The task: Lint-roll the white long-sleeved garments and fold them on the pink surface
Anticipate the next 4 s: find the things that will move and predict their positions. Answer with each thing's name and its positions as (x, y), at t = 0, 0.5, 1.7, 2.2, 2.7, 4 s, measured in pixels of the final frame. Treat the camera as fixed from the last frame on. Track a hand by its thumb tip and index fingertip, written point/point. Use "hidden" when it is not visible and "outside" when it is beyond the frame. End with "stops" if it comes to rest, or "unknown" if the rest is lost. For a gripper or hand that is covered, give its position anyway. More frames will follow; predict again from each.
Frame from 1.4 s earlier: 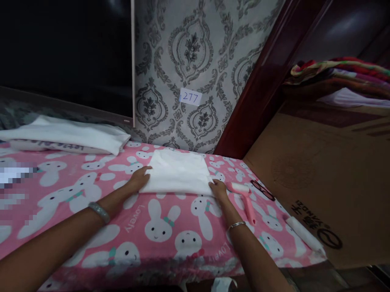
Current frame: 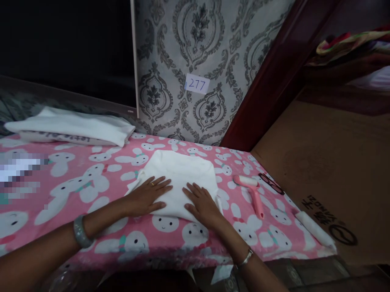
white long-sleeved garment: (177, 182) (176, 186) (176, 175) (176, 171) (223, 138) (232, 158)
left hand: (164, 206)/(172, 188) (128, 197)/(142, 193) (147, 157)/(143, 162) unknown
right hand: (184, 207)/(182, 190) (218, 219)/(208, 207) (208, 177)/(212, 171) (207, 176)/(204, 166) (252, 140)/(250, 132) (207, 157)/(206, 153)

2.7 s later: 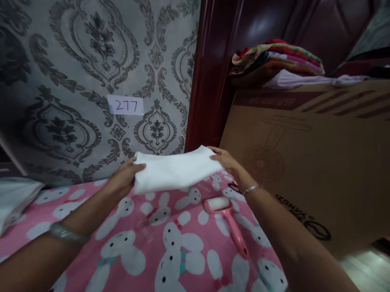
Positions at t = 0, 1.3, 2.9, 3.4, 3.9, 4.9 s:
white long-sleeved garment: (175, 170) (193, 189) stops
white long-sleeved garment: (15, 199) (15, 199) outside outside (71, 234) (64, 279)
left hand: (147, 166)/(146, 159) (103, 229)/(114, 212) outside/(14, 272) outside outside outside
right hand: (209, 159)/(206, 149) (171, 191)/(169, 184) (142, 250)/(140, 230) (119, 258)/(117, 249) (157, 225)/(146, 223) (141, 252)/(141, 247)

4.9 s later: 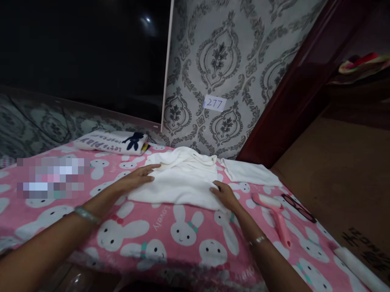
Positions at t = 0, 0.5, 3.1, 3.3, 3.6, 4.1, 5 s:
white long-sleeved garment: (182, 178) (178, 203) (177, 192) (177, 188) (174, 199) (173, 198) (173, 197)
left hand: (154, 178)/(160, 167) (153, 180)/(153, 181) (146, 154)/(143, 146) (146, 154)/(141, 146) (133, 159)/(125, 153) (124, 155)/(119, 152) (137, 151)/(140, 151)

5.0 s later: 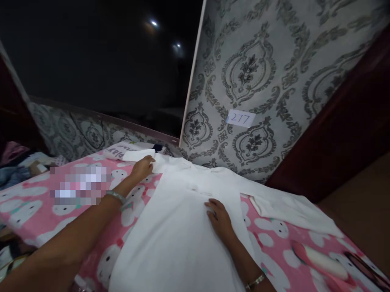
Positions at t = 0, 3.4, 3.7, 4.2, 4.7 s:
pink lint roller: (322, 268) (322, 268) (322, 268) (334, 273) (327, 263)
right hand: (210, 212)/(204, 204) (247, 273)/(244, 249) outside/(247, 272) outside/(349, 290) outside/(354, 284)

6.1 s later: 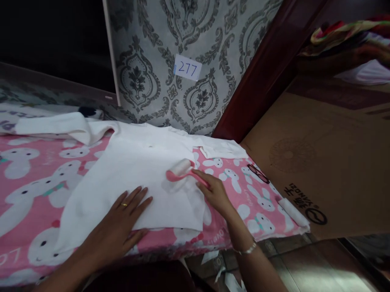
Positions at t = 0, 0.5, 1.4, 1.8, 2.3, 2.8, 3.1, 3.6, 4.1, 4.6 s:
pink lint roller: (186, 172) (224, 212) (218, 203) (143, 171) (152, 177) (194, 194) (122, 197) (120, 205) (90, 202) (220, 226)
left hand: (146, 229)/(155, 200) (147, 229)/(157, 202) (139, 226)/(143, 226) (91, 192)/(101, 184) (81, 187)/(92, 179) (76, 188)/(88, 179) (38, 176)/(47, 172) outside/(3, 176) (12, 179)/(30, 171) (97, 200)/(106, 184)
right hand: (199, 183)/(193, 170) (238, 223)/(227, 209) (232, 218)/(223, 203) (154, 176)/(145, 167) (162, 183)/(153, 174) (206, 201)/(196, 192) (136, 198)/(122, 194) (130, 208)/(117, 200) (107, 214)/(94, 201) (233, 233)/(219, 221)

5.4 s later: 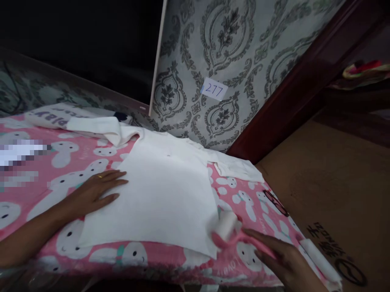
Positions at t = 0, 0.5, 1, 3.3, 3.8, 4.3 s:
pink lint roller: (236, 233) (178, 178) (170, 186) hidden (167, 209) (173, 218)
left hand: (116, 194)/(128, 182) (137, 186)/(141, 180) (172, 192)/(167, 191) unknown
right hand: (252, 250)/(240, 230) (179, 188)/(181, 173) (207, 203)/(201, 192) (213, 210)/(207, 203) (215, 208)/(207, 202) (222, 203)/(216, 196)

